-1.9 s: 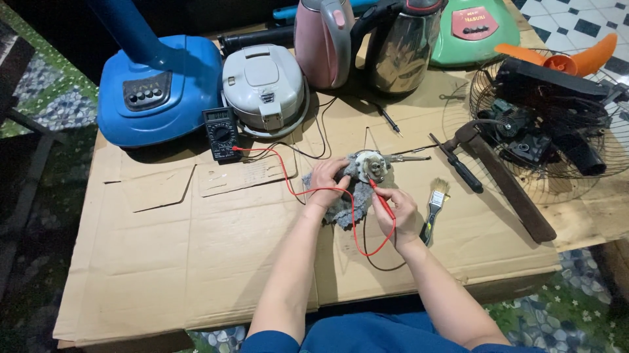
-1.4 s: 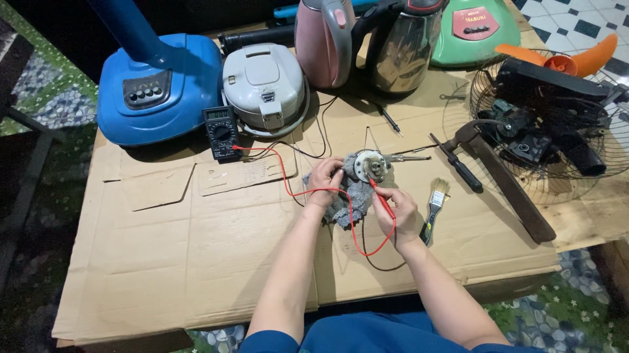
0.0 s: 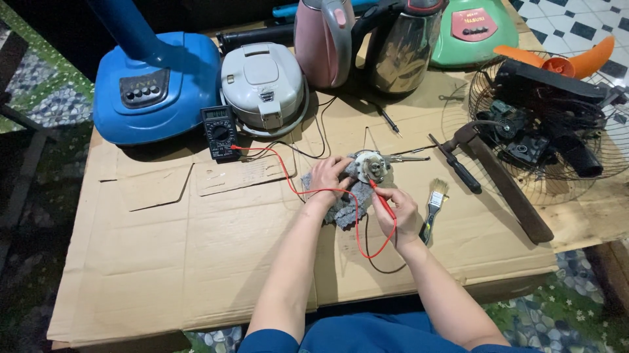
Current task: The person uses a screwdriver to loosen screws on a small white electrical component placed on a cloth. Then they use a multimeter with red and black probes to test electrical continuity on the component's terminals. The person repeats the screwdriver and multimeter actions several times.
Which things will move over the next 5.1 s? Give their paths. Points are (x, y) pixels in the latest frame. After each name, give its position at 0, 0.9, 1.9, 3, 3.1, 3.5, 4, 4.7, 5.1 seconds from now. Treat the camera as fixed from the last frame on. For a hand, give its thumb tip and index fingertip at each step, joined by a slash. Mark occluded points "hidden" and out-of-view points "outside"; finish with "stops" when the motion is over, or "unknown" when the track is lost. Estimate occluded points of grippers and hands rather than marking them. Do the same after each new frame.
red multimeter probe: (383, 201) (394, 189) (395, 161) (393, 213) (391, 212) (385, 199) (378, 197) stops
right hand: (375, 197)/(375, 191) (379, 185)/(379, 179) (383, 160)/(382, 155) (382, 209)/(382, 206) (382, 207)/(381, 202) (378, 196)/(376, 191) (371, 192)/(368, 187) stops

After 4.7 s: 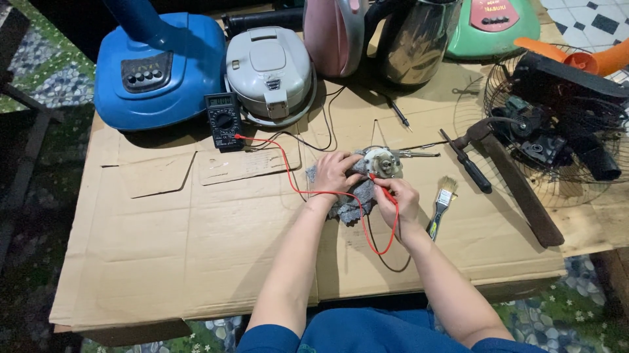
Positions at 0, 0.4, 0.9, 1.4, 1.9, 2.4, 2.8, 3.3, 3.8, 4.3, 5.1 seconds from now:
red multimeter probe: (383, 190) (383, 190) (422, 190) (408, 188) (408, 189) (395, 182) (389, 79) (385, 119) (372, 129) stops
right hand: (376, 187)/(375, 181) (377, 187)/(375, 181) (411, 188)/(412, 181) (399, 185)/(400, 179) (398, 187)/(397, 180) (388, 182)/(387, 172) (379, 67)/(378, 89) (372, 113)/(379, 123) (363, 131)/(367, 140) stops

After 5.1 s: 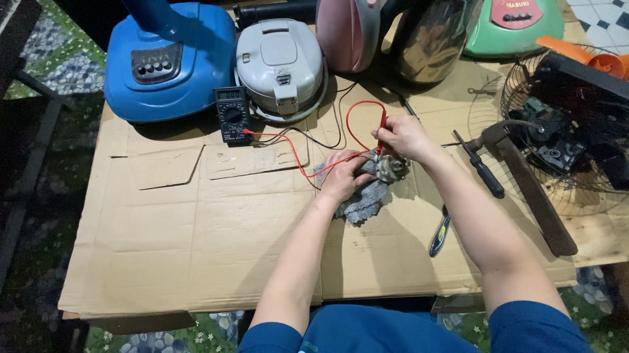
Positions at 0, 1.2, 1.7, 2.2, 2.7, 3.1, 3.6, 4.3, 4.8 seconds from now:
red multimeter probe: (381, 132) (384, 131) (384, 133) (387, 130) (386, 130) (385, 130) (400, 115) (417, 120) (421, 131)
right hand: (376, 133)/(378, 141) (377, 131)/(379, 141) (376, 134)/(379, 143) (383, 126)/(383, 137) (382, 124)/(384, 135) (379, 128)/(380, 139) (396, 109)/(395, 117) (407, 117)/(411, 123) (412, 125)/(414, 131)

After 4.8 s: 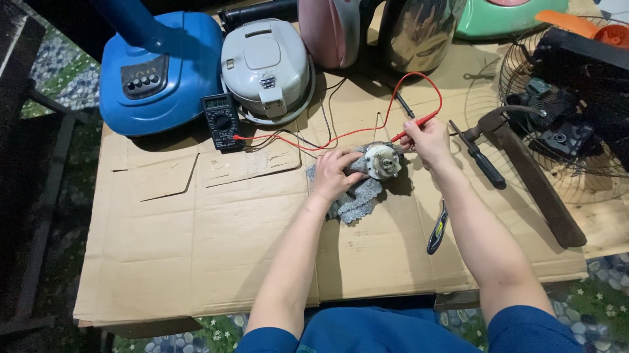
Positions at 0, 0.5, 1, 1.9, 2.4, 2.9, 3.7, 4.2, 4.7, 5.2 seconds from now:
red multimeter probe: (414, 126) (415, 128) (415, 128) (418, 128) (416, 134) (412, 123) (422, 144) stops
grey cloth: (354, 198) (354, 198) (354, 198) (354, 198) (354, 198) (354, 198) (354, 198) (354, 198) (341, 182) (343, 186)
left hand: (366, 177)/(362, 155) (366, 176)/(362, 155) (366, 176)/(363, 155) (365, 174)/(364, 153) (362, 182)/(362, 160) (361, 185)/(361, 161) (365, 187)/(363, 161) (361, 182)/(355, 164) (366, 197)/(362, 190) (365, 190)/(358, 184)
right hand: (404, 121)/(407, 126) (407, 123)/(408, 129) (407, 123)/(409, 129) (409, 124)/(410, 129) (406, 130)/(407, 137) (405, 115)/(405, 124) (414, 137)/(414, 143) stops

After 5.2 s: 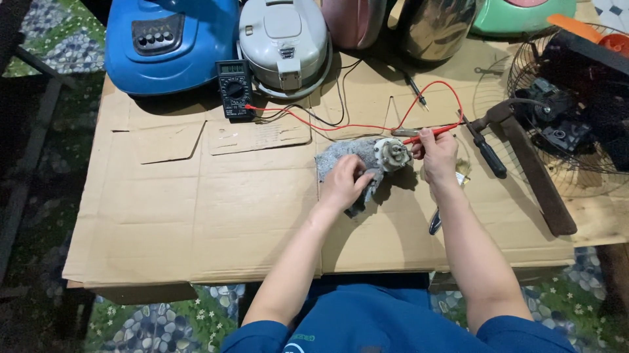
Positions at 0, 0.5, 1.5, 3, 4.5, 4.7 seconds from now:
red multimeter probe: (429, 134) (430, 134) (428, 132) (424, 130) (439, 126) (437, 127)
grey cloth: (347, 172) (358, 180) stops
left hand: (370, 177)/(363, 169) (368, 169)/(369, 146) (370, 168)/(366, 144) (368, 164)/(371, 142) stops

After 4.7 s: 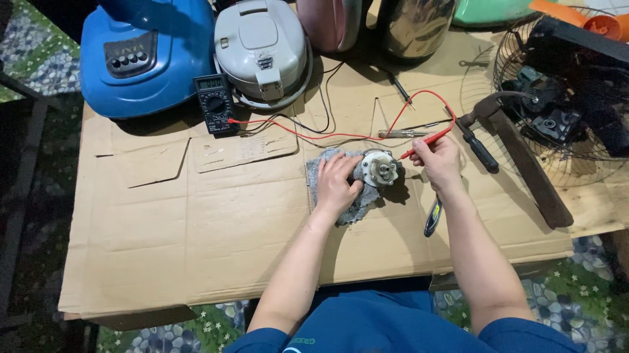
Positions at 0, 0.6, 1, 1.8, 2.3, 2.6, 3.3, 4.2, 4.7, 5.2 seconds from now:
black-handled screwdriver: (476, 144) (476, 144) (476, 144) (476, 144) (476, 144) (471, 137) (493, 151) (419, 162) (404, 165) (395, 179)
right hand: (415, 140)/(418, 142) (414, 139)/(417, 142) (430, 138)/(434, 136) (440, 146)/(438, 141) (446, 139)/(450, 128) (474, 155)/(480, 141) (493, 144)/(506, 154) (404, 168)/(405, 158) (393, 170)/(396, 161) (380, 181)/(389, 178)

